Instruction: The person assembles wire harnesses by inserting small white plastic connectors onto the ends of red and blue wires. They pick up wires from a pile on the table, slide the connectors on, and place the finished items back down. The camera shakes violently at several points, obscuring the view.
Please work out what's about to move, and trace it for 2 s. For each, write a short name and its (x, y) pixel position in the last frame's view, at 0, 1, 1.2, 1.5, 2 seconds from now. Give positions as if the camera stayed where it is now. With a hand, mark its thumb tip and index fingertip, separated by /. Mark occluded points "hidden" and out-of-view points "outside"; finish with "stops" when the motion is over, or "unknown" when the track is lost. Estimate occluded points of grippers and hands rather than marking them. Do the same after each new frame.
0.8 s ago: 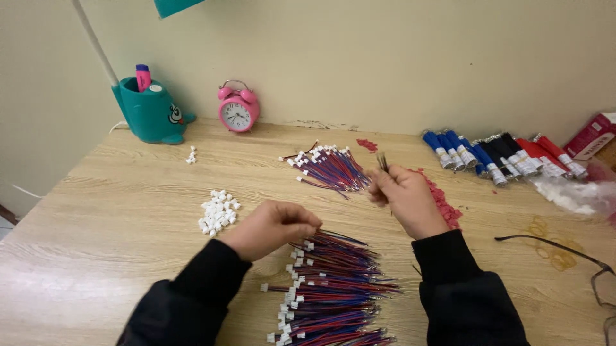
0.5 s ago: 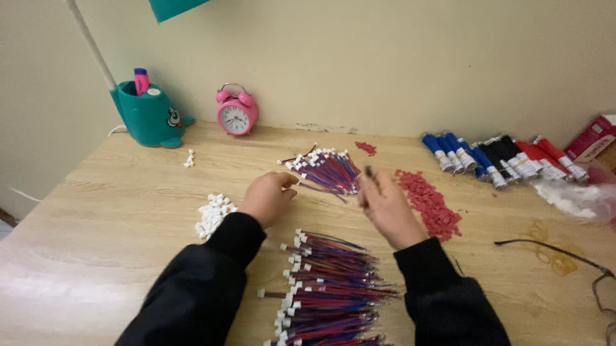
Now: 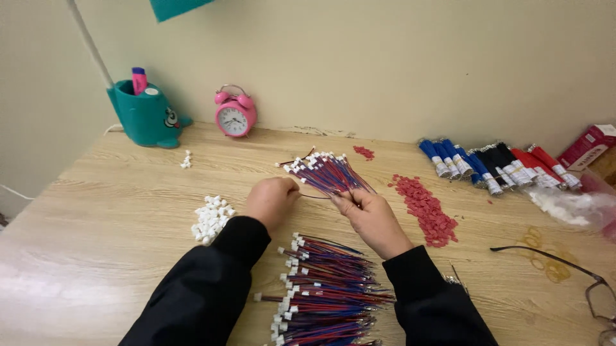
bunch of black wires: (348, 198) (340, 205) stops
red and blue wire pair with white connector: (313, 197) (312, 211) stops
left hand: (299, 194)/(297, 190) (310, 206)/(314, 203) stops
right hand: (337, 199)/(339, 207) (327, 214)/(328, 214) (326, 214)/(327, 213) (327, 215)/(327, 211) (321, 216)/(324, 212)

